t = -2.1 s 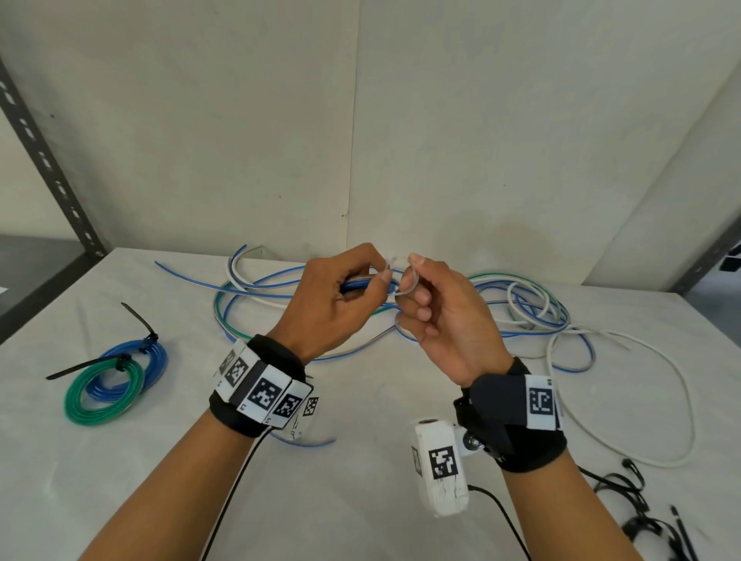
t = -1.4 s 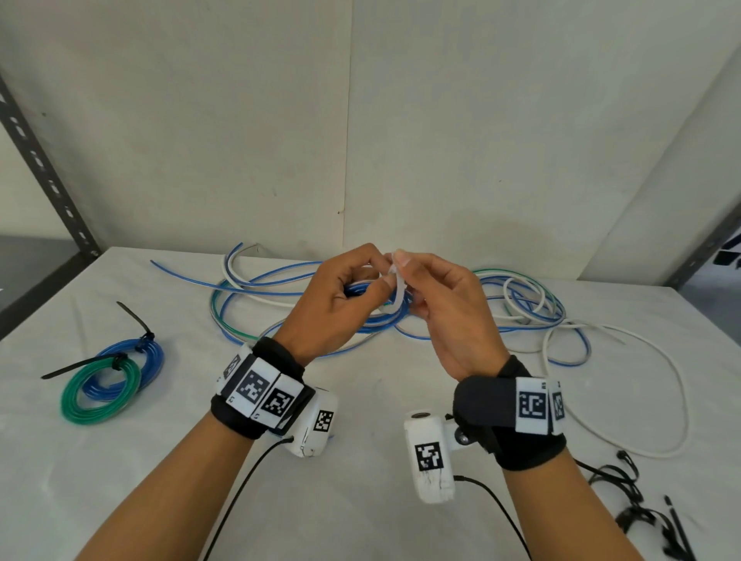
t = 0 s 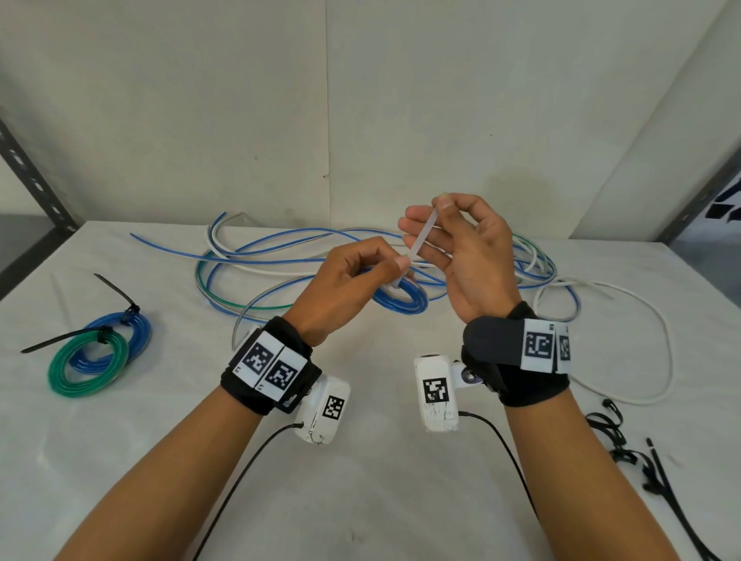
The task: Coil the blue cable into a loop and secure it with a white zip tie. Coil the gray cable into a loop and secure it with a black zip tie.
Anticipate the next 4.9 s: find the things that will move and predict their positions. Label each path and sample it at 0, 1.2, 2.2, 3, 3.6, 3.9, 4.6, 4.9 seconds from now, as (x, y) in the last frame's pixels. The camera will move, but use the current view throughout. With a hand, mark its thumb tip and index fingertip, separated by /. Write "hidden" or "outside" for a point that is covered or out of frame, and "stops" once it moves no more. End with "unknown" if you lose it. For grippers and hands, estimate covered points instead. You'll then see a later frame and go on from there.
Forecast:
coiled blue cable with gray underside: (397, 293) (340, 253) (133, 337) (100, 381) stops
white zip tie: (418, 242) (325, 219) (128, 292) (112, 348) stops
long gray cable with blue stripe: (262, 297) (262, 297) (262, 297) (262, 297) (262, 297) (265, 298) (347, 189) (431, 134)
left hand: (398, 262)/(398, 280) (317, 201)/(335, 222) (101, 321)/(135, 313) (80, 380)/(57, 374) (216, 346)/(194, 368) (259, 337)/(247, 323) (261, 272)/(260, 252) (331, 242)/(335, 238)
right hand: (445, 198)/(436, 201) (361, 259)/(358, 252) (179, 296)/(200, 297) (128, 372)/(133, 355) (274, 323)/(278, 319) (308, 319)/(331, 281) (430, 244)/(434, 262) (477, 194)/(473, 191)

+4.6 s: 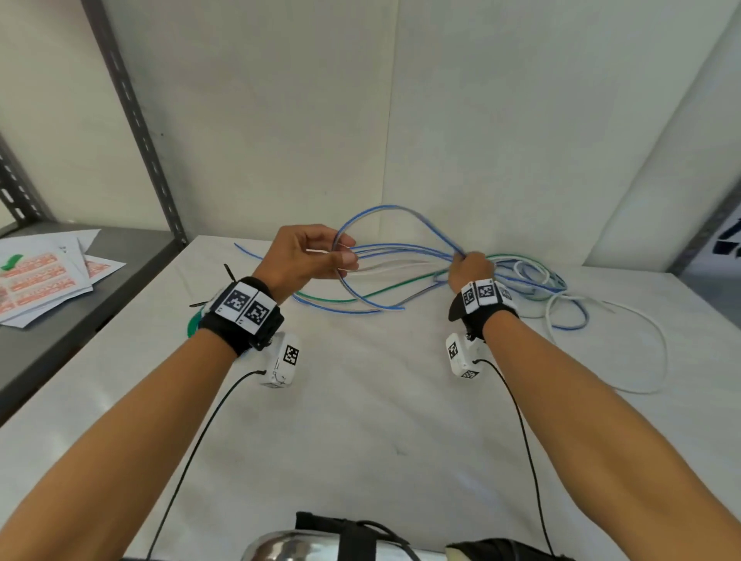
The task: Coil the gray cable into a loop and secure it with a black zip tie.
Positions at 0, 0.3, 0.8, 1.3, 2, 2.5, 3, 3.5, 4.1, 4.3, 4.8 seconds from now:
long gray cable with blue stripe: (405, 209) (463, 176) (515, 151) (538, 172) (467, 134) (407, 140) (428, 240) (411, 236) (413, 237) (418, 243) (413, 252)
left hand: (348, 259)/(347, 247) (392, 244)/(393, 243) (432, 243)/(429, 245) (464, 243)/(459, 225) (426, 188)/(429, 191) (405, 190)/(410, 193) (403, 214)/(395, 214) (356, 184)/(369, 198) (375, 224)/(383, 231) (396, 231)/(404, 241) (403, 243)/(408, 246)
right hand: (459, 257)/(462, 273) (495, 219)/(493, 218) (530, 210)/(528, 212) (515, 200)/(507, 196) (475, 260)/(489, 275) (478, 240)/(469, 256) (475, 198)/(506, 172) (426, 216)/(426, 217) (422, 238)/(422, 234) (431, 239)/(435, 242) (420, 250)/(429, 239)

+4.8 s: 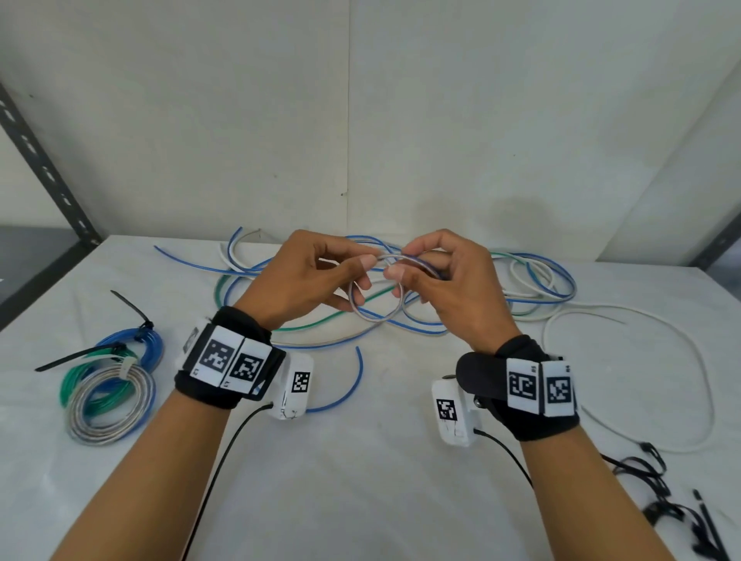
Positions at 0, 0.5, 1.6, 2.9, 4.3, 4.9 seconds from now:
long gray cable with blue stripe: (379, 289) (375, 308) (380, 295) (382, 267) (364, 208) (393, 220)
left hand: (369, 258)/(378, 261) (376, 288)/(371, 287) (377, 288)/(375, 284) (369, 261)/(364, 253) (342, 204)/(349, 204) (379, 231)/(384, 234)
right hand: (394, 267)/(408, 250) (383, 281)/(386, 274) (396, 265)/(388, 260) (422, 253)/(420, 242) (397, 238)/(405, 246) (412, 237)/(422, 238)

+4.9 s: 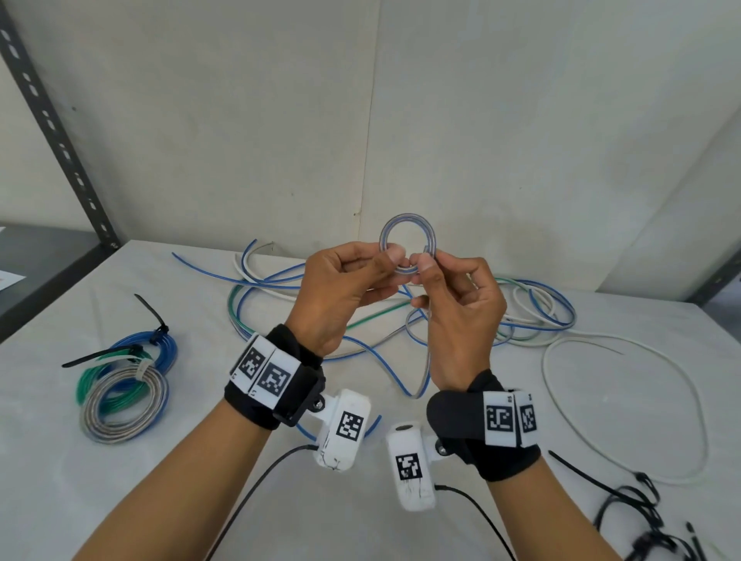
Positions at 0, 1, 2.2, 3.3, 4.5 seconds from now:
long gray cable with blue stripe: (408, 244) (396, 300) (387, 301) (400, 244) (411, 238)
left hand: (395, 254)/(398, 256) (390, 286)/(390, 282) (391, 298)/(394, 266) (381, 246)/(385, 243) (383, 236)/(387, 233)
right hand: (425, 261)/(434, 263) (421, 288)/(415, 277) (407, 297)/(418, 297) (424, 257)/(433, 256) (441, 248)/(445, 247)

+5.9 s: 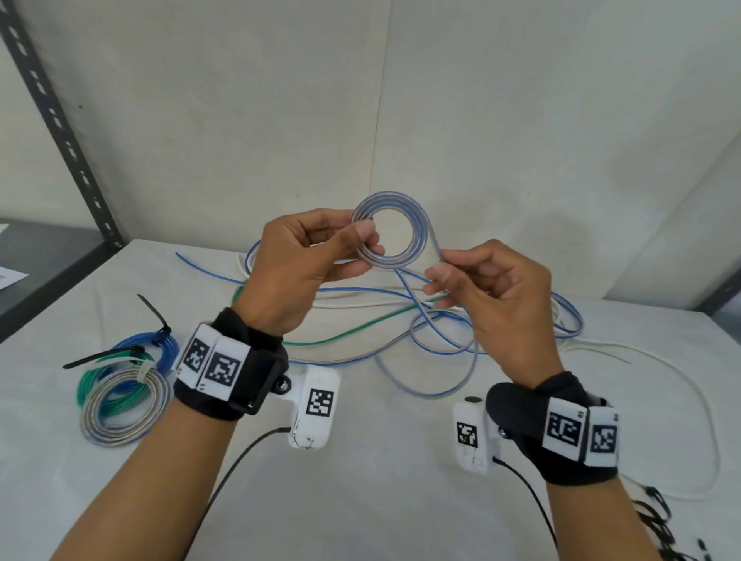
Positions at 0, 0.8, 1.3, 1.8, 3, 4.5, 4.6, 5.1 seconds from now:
long gray cable with blue stripe: (390, 230) (427, 232) (410, 340) (396, 300) (403, 328) (412, 317) (410, 317) (416, 298)
left hand: (364, 226)/(366, 227) (405, 246)/(409, 241) (406, 333)/(406, 326) (388, 297)/(387, 285) (397, 320)/(394, 313) (401, 315)/(399, 305) (404, 314)/(399, 307) (403, 289)/(407, 288)
right hand: (445, 265)/(451, 260) (450, 252)/(469, 256) (418, 319)/(416, 316) (434, 287)/(424, 275) (414, 306)/(409, 298) (425, 297)/(423, 289) (425, 298)/(422, 290) (434, 279)/(434, 271)

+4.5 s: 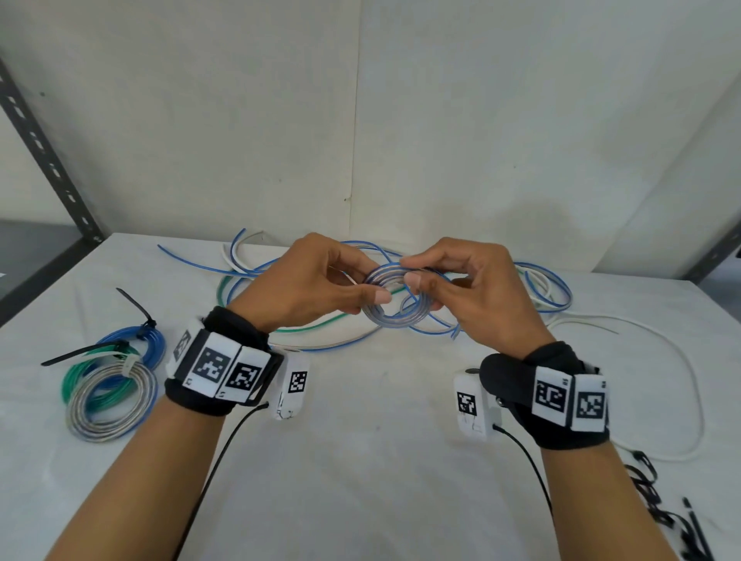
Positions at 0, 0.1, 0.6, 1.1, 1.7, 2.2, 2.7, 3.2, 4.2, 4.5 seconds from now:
long gray cable with blue stripe: (397, 296) (395, 296) (400, 277) (390, 281) (363, 257) (344, 240) (357, 242) (366, 241) (383, 274) (371, 260)
left hand: (386, 295)/(385, 285) (389, 294)/(384, 287) (387, 269)/(391, 268) (381, 227)/(392, 251) (347, 208)/(341, 228) (317, 198)/(307, 222) (322, 207)/(317, 230) (318, 211)/(329, 235) (360, 228)/(368, 244) (344, 218)/(350, 232)
right hand: (409, 276)/(406, 267) (409, 276)/(406, 268) (418, 256)/(417, 248) (410, 259)/(407, 249) (422, 247)/(427, 242) (386, 258)/(387, 243) (385, 253)/(394, 234) (389, 251)/(405, 221) (411, 250)/(414, 241) (414, 245)/(401, 229)

